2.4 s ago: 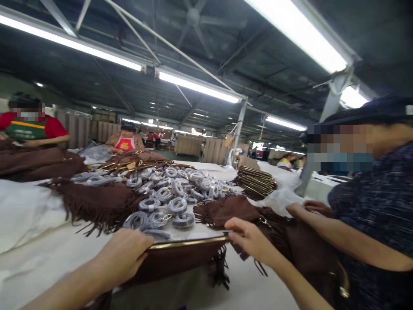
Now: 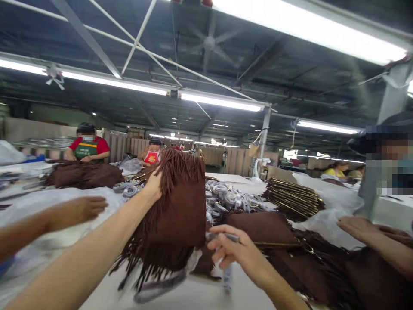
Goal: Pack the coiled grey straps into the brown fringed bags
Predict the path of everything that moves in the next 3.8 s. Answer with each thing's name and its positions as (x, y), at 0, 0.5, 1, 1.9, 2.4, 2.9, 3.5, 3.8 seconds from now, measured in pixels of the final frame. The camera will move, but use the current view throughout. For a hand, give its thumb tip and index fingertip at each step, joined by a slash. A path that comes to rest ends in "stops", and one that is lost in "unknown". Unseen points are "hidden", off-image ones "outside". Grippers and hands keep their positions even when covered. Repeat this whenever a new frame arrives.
brown fringed bag: (174, 215) (191, 252) (180, 245) (186, 275) (182, 289) (186, 280) (161, 284) (161, 284)
white paper strip: hidden hidden hidden hidden hidden hidden (111, 246) (118, 262)
left hand: (166, 163)/(169, 162) (177, 267)/(174, 272) (217, 245)/(221, 249) (142, 239)/(135, 250) (144, 246)/(140, 257) (96, 279)/(99, 281) (93, 250)/(99, 255) (108, 255)/(113, 263)
right hand: (219, 232)/(211, 229) (218, 224)/(217, 232) (224, 246)/(220, 229) outside/(223, 288) outside (188, 290)/(185, 299) (156, 251)/(149, 255) (137, 240)/(132, 238)

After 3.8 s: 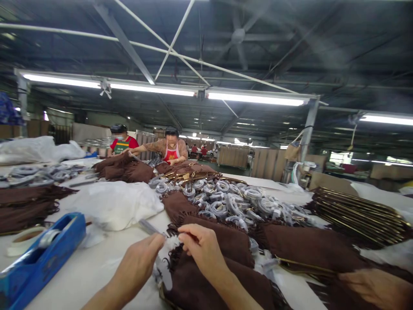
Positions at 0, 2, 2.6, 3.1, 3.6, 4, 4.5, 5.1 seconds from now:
coiled grey strap: hidden (234, 203) (230, 235) (221, 276) (227, 289) (222, 277) (215, 274) (210, 286)
left hand: (157, 246)/(161, 254) (236, 199)/(232, 198) (227, 239)/(220, 234) (215, 285)/(222, 265) (231, 256)/(231, 263) (212, 237)/(217, 246) (209, 240)/(215, 244) (209, 241)/(216, 251)
right hand: (182, 236)/(177, 234) (262, 245)/(257, 255) (244, 240)/(240, 249) (248, 279)/(246, 291) (245, 272)/(249, 283) (241, 252)/(239, 262) (224, 244)/(222, 254) (213, 250)/(209, 257)

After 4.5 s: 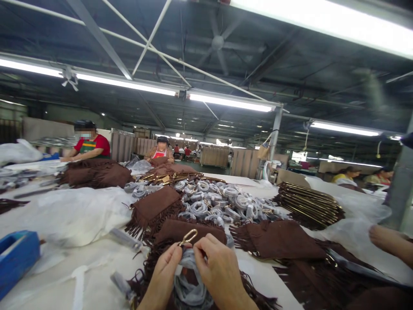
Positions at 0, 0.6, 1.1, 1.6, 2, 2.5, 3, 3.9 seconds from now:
brown fringed bag: (165, 276) (165, 276) (165, 276) (205, 300) (205, 292) (202, 291) (195, 290) (199, 285)
coiled grey strap: (188, 280) (184, 293) outside outside outside outside outside outside
left hand: (183, 245)/(191, 247) (184, 246)/(191, 255) (224, 229)/(233, 222) outside (185, 274)/(179, 287) (185, 272)/(179, 283) outside outside
right hand: (199, 247)/(196, 257) (188, 254)/(183, 263) (215, 242)/(208, 251) (276, 288)/(280, 300) outside outside outside outside

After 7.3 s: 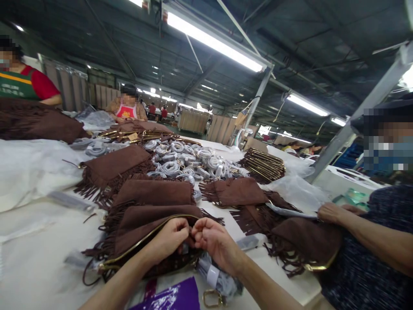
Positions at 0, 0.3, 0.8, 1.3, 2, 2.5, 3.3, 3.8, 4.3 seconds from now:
coiled grey strap: (218, 276) (217, 275) (214, 276) (214, 277) (215, 277) (215, 278) (214, 278) (211, 279) (213, 288)
left hand: (192, 230)/(189, 236) (194, 230)/(192, 235) (194, 237)/(192, 240) (196, 237)/(194, 241) (197, 238)/(194, 242) (197, 239)/(194, 243) (198, 239)/(194, 242) (195, 240)/(199, 239) (191, 258)/(209, 248)
right hand: (199, 237)/(197, 230) (196, 242)/(196, 237) (197, 235)/(198, 230) (199, 236)/(195, 238) (199, 237)/(195, 239) (198, 237)/(195, 239) (199, 235)/(197, 237) (197, 238)/(193, 246) outside/(216, 295)

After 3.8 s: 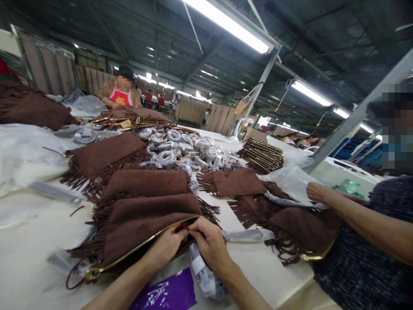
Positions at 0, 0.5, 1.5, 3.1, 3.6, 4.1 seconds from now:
brown fringed bag: (147, 226) (151, 228) (162, 232) (161, 247) (162, 233) (161, 234)
left hand: (190, 232)/(194, 231) (186, 253)/(205, 243) (90, 284)/(121, 261) (49, 273)/(65, 285) unknown
right hand: (192, 231)/(188, 239) outside/(211, 286) unknown

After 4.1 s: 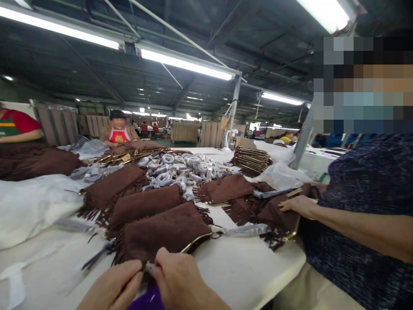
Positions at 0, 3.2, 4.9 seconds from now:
brown fringed bag: (163, 234) (205, 169) (192, 190)
brown fringed bag: (145, 205) (145, 205) (143, 229)
left hand: (142, 274)/(136, 293) (119, 247)/(127, 238) (120, 275)/(123, 278)
right hand: (158, 271)/(160, 270) (220, 160)/(212, 153) (129, 290)/(131, 289)

